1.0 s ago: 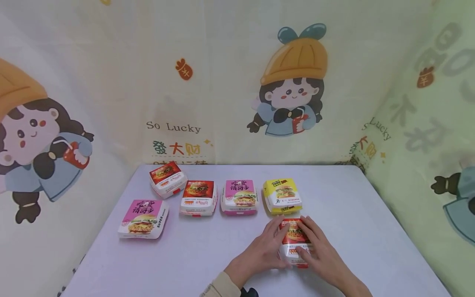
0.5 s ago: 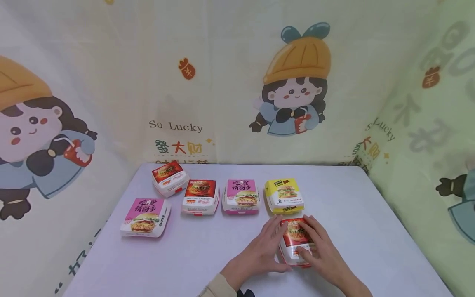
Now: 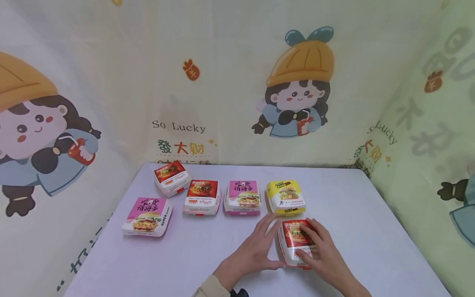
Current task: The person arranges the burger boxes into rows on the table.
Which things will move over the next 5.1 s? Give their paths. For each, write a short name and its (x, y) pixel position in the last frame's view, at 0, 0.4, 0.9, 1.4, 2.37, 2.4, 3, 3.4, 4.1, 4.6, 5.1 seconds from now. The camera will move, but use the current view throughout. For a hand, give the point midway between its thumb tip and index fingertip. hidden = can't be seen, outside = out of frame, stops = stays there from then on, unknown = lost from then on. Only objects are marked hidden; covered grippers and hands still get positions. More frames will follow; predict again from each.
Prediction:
left hand: (285, 245) (271, 242) (248, 237) (235, 232) (213, 227) (212, 227) (191, 218) (182, 211) (171, 198) (163, 190) (162, 182)
right hand: (299, 241) (297, 236) (281, 231) (272, 228) (254, 226) (253, 226) (236, 222) (225, 215) (207, 199) (199, 191) (194, 182)

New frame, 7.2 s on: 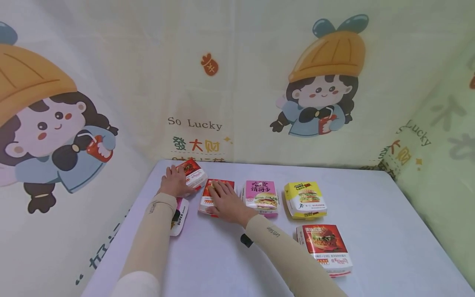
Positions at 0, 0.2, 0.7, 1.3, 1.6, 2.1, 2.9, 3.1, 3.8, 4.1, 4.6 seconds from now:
red and white burger box: (191, 177) (191, 176) (190, 175) (187, 170) (192, 175) (205, 183) (220, 196) (224, 200) (239, 214) (242, 215) (249, 225)
left hand: (186, 180) (185, 181) (184, 177) (183, 174) (186, 179) (201, 187) (218, 203) (222, 206) (237, 219) (241, 222) (248, 231)

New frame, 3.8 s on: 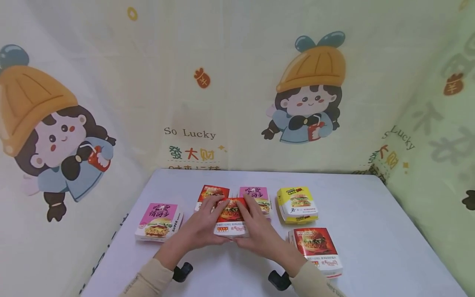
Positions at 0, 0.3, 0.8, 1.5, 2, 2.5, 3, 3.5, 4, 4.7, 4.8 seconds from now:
red and white burger box: (231, 217) (233, 218) (239, 227) (250, 240) (253, 245) (254, 249) (254, 250) (255, 250) stops
left hand: (229, 222) (232, 224) (239, 233) (249, 247) (254, 252) (257, 256) (254, 256) (255, 256) (246, 253) (213, 240) (206, 238)
right hand: (234, 223) (236, 224) (242, 232) (252, 246) (255, 251) (255, 256) (255, 258) (257, 257) (254, 257) (235, 251) (232, 250)

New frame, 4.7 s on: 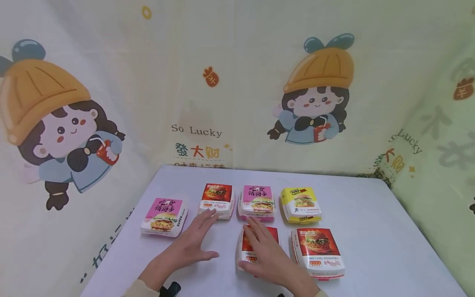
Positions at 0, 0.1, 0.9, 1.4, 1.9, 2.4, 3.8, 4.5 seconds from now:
pink and white burger box: (165, 217) (165, 217) (165, 217) (165, 217) (165, 217) (168, 217) (180, 228) (188, 240)
left hand: (217, 236) (210, 234) (169, 224) (158, 223) (156, 223) (160, 220) (175, 233) (185, 243)
right hand: (238, 247) (235, 246) (229, 242) (224, 242) unknown

